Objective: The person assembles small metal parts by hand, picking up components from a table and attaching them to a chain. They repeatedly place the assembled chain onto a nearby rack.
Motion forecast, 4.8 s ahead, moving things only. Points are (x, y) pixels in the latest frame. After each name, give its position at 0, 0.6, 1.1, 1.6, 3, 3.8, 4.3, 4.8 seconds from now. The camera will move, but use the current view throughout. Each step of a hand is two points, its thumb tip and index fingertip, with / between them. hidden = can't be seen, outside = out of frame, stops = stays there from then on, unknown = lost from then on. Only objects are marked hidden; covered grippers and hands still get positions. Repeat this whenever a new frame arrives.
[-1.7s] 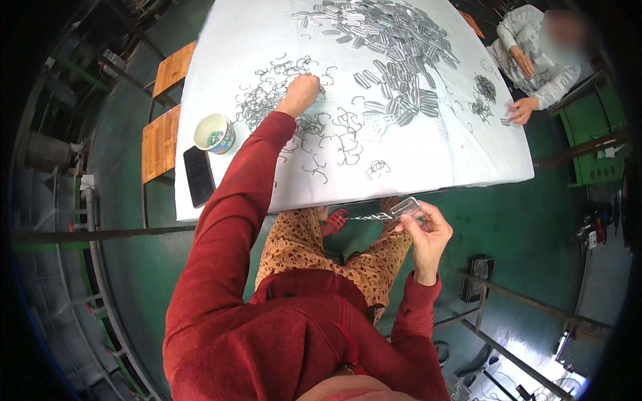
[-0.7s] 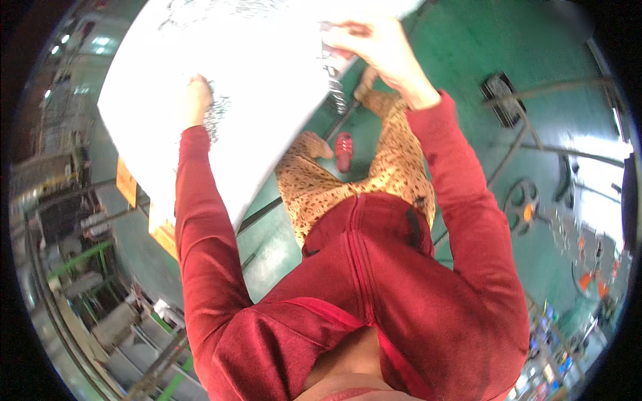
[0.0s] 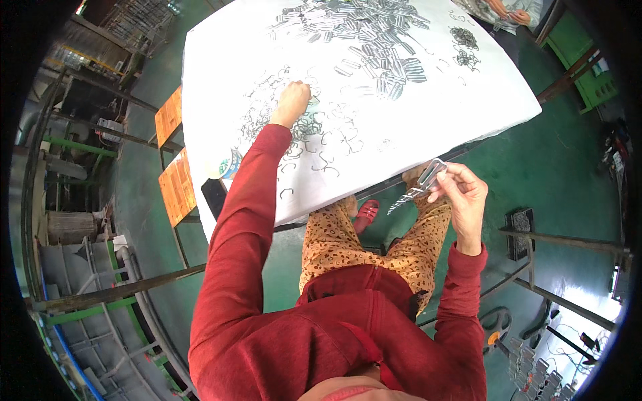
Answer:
chain of metal buckles: (419, 186) (411, 192) (411, 199) (409, 201) (574, 316) hidden hidden (555, 372)
left hand: (308, 95)/(306, 94) (329, 104)/(328, 105) (314, 105)/(315, 104) (315, 99)/(315, 99) (595, 185)/(601, 178) (414, 183)/(419, 180) (409, 181)/(415, 177) (415, 187)/(420, 184)
right hand: (441, 175)/(438, 168) (433, 184)/(430, 174) (430, 190)/(427, 180) (427, 194)/(426, 182) unknown

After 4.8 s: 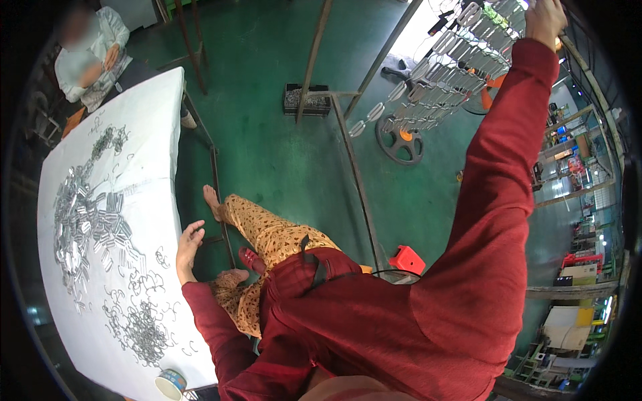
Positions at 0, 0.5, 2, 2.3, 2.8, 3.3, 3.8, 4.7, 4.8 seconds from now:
chain of metal buckles: hidden hidden hidden hidden hidden (132, 235) (157, 263) (180, 297) (181, 297)
left hand: (203, 230)/(203, 223) (196, 260)/(189, 254) (152, 325)/(140, 331) (139, 325)/(133, 330) (127, 322)/(125, 321) (145, 316)/(145, 313) (152, 265)/(151, 265) (172, 296)/(174, 293) (171, 295)/(173, 293)

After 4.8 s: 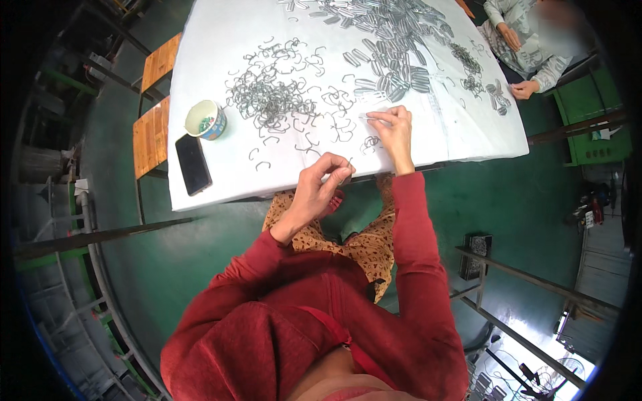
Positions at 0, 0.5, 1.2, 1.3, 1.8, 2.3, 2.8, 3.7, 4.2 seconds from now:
chain of metal buckles: (342, 180) (370, 156) (386, 163) (385, 169) (400, 187) (398, 190) (399, 193) (395, 189) (382, 192)
left hand: (345, 170)/(346, 170) (370, 172)/(370, 171) (291, 144)/(289, 137) (261, 132)/(259, 131) (260, 118)/(261, 116) (281, 113)/(282, 114) (286, 99)/(286, 93) (395, 190)/(393, 185) (372, 191)/(376, 187)
right hand: (375, 122)/(374, 113) (387, 156)/(386, 139) (392, 162)/(399, 153) (396, 166)/(403, 157) (408, 187)/(415, 177) (408, 189)/(414, 181) (408, 192)/(415, 184) (393, 198)/(400, 181) (378, 122)/(379, 114)

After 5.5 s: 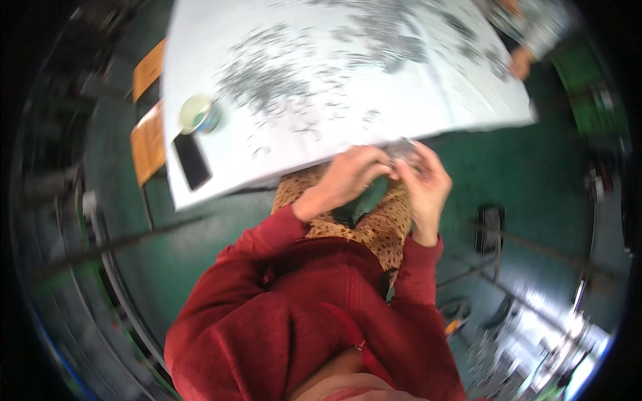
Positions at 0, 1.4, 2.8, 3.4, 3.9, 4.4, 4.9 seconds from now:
chain of metal buckles: (397, 154) (380, 168) (385, 172) (381, 164) (389, 156) (384, 162) (379, 168)
slotted metal buckle: hidden (391, 69) (391, 69) (386, 115) (398, 143) (399, 147) (392, 156)
left hand: (383, 173)/(381, 168) (264, 85)/(264, 78) (383, 177)/(381, 174) (381, 165)/(380, 162) (383, 172)/(380, 158) (275, 98)/(273, 97) (316, 94)/(316, 94)
right hand: (397, 163)/(406, 143) (390, 175)/(396, 164) (397, 81)/(407, 77) (393, 117)/(398, 102) (404, 146)/(413, 133) (403, 152)/(412, 138) (402, 157)/(402, 146)

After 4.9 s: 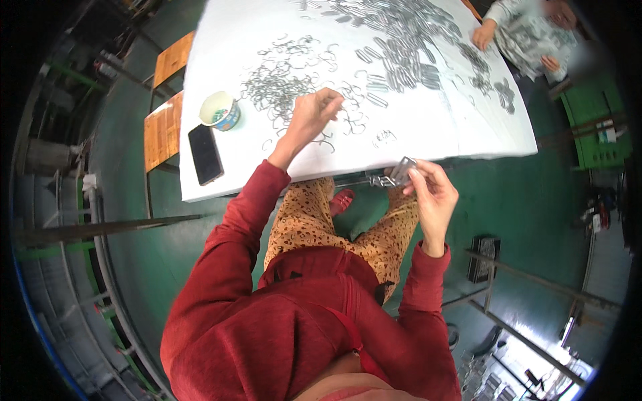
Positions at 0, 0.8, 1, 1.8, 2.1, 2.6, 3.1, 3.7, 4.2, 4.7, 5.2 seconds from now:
chain of metal buckles: (389, 178) (385, 176) (387, 176) (400, 166) (400, 161) (381, 169) (386, 174) (386, 180) (396, 179) (397, 174) (388, 182)
slotted metal buckle: (377, 99) (377, 99) (380, 101) (411, 156) (408, 149) (395, 156) (398, 159) (395, 175) (413, 165) hidden hidden
left hand: (339, 103)/(339, 103) (388, 171)/(387, 170) (388, 175)/(386, 175) (397, 172)/(395, 169) (395, 168)/(395, 167) (321, 119)/(321, 114) (298, 83)/(302, 81) (319, 87)/(320, 84) (397, 169)/(400, 163) (397, 177)/(396, 172) (387, 188)/(387, 180)
right hand: (412, 171)/(413, 161) (410, 146)/(413, 131) (381, 108)/(382, 100) (415, 150)/(416, 140) (410, 155)/(421, 139) (403, 167)/(411, 149) (398, 169)/(404, 152) (392, 180)/(397, 163) (404, 178)/(411, 163) (413, 133)/(410, 124) (380, 92)/(380, 87)

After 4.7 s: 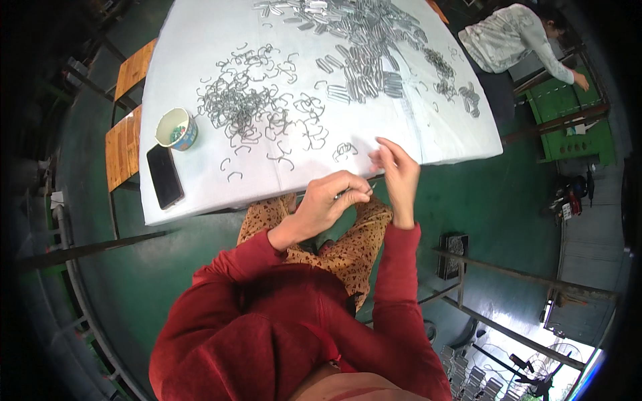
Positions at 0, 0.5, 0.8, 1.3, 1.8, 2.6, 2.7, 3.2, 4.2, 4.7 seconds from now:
chain of metal buckles: (365, 192) (356, 201) (352, 188) (363, 184) (335, 195) (350, 205) (349, 208) (358, 196) (359, 212) (354, 217)
slotted metal buckle: (339, 97) (343, 97) (362, 147) (373, 172) (351, 182) (359, 192) (361, 196) (374, 189) hidden hidden
left hand: (364, 196)/(364, 191) (355, 207)/(355, 199) (353, 191)/(353, 187) (357, 190)/(355, 183) (286, 142)/(282, 138) (274, 105)/(275, 102) (305, 130)/(307, 127) (360, 188)/(364, 181) (351, 201)/(350, 199) (350, 207)/(353, 205)
right hand: (381, 148)/(378, 138) (348, 104)/(348, 99) (367, 154)/(368, 142) (377, 177)/(383, 163) (359, 191)/(364, 179) (358, 197)/(360, 183) (358, 198)/(361, 184) (362, 197)/(375, 174) (362, 99)/(364, 91) (358, 113)/(358, 112)

